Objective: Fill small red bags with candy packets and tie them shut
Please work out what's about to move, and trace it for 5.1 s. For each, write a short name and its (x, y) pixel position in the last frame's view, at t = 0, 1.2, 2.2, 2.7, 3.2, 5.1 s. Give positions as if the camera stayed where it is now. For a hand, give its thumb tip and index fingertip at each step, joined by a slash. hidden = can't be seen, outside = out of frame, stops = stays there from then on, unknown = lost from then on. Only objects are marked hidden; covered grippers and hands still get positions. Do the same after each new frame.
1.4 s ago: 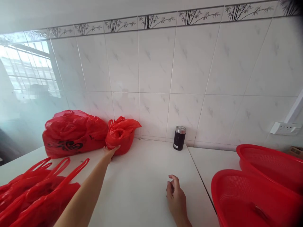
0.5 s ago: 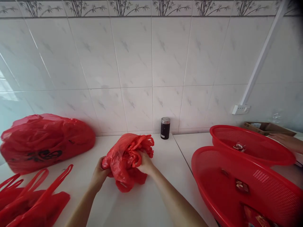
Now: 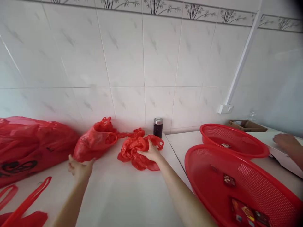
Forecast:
bunch of empty red bags: (140, 150) (151, 142) stops
small red plastic bag: hidden (141, 172) (155, 160) (135, 174) (130, 212) hidden
left hand: (94, 156)/(71, 154) (132, 161)/(131, 152) (134, 142)/(127, 135) (128, 164)/(133, 160) unknown
right hand: (140, 150)/(147, 140) (156, 165)/(151, 162) (172, 160)/(168, 158) (157, 171)/(156, 163) (161, 178)/(156, 181) (203, 174)/(205, 162)

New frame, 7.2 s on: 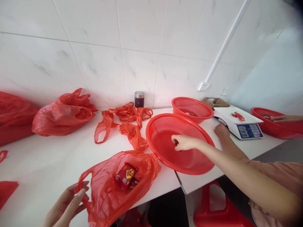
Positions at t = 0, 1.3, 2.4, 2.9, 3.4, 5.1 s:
small red plastic bag: (121, 184) (96, 152) (76, 172) (75, 173) (97, 171) (70, 146)
left hand: (85, 190)/(85, 187) outside/(4, 115) (9, 142)/(26, 139) (46, 150)/(52, 148) unknown
right hand: (177, 150)/(175, 146) (147, 105)/(137, 111) (113, 159)/(112, 161) (114, 159)/(113, 161) (126, 156)/(123, 157) (113, 104)/(112, 103)

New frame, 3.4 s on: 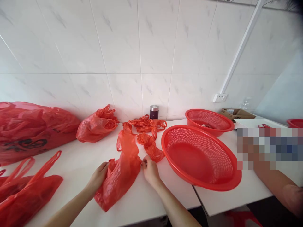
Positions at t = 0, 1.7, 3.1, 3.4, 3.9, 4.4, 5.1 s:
small red plastic bag: (119, 175) (112, 147) (130, 174) (133, 179) (132, 182) (132, 186) (136, 186)
right hand: (143, 164)/(141, 164) (139, 117)/(138, 116) (131, 138)/(125, 137) (137, 144)/(135, 150) (154, 154)/(154, 161) (147, 163)/(149, 166) (152, 163)/(153, 166)

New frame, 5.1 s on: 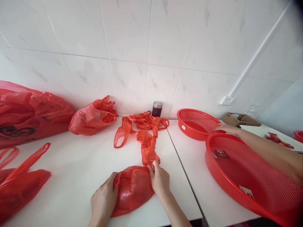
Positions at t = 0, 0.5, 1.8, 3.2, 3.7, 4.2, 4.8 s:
left hand: (116, 180)/(119, 181) (107, 186)/(101, 204) unknown
right hand: (151, 166)/(152, 169) (154, 163)/(156, 169) (112, 190)/(118, 184) (56, 226)/(63, 224) outside/(65, 223) outside/(56, 222) outside

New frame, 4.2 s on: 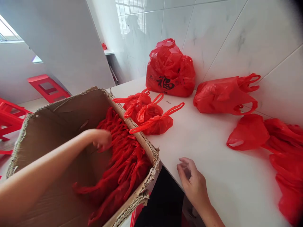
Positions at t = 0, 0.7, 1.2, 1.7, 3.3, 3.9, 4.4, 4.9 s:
tied red candy bag: (158, 125) (119, 104) (114, 147) (109, 199) hidden hidden hidden hidden
tied red candy bag: (138, 104) (138, 104) (138, 104) (138, 104) (138, 104) (137, 100) (124, 134) (107, 177)
left hand: (121, 135)/(118, 135) (112, 102)/(114, 106) unknown
right hand: (180, 167)/(179, 162) (160, 175)/(153, 162) (162, 173)/(153, 162) (162, 171)/(153, 162) stops

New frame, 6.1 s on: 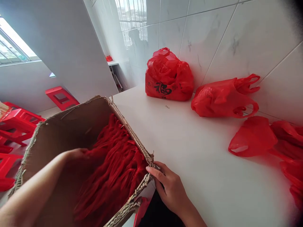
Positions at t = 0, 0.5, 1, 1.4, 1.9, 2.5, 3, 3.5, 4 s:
right hand: (159, 178)/(147, 168) (158, 178)/(146, 168) (290, 204)/(287, 189) outside outside outside unknown

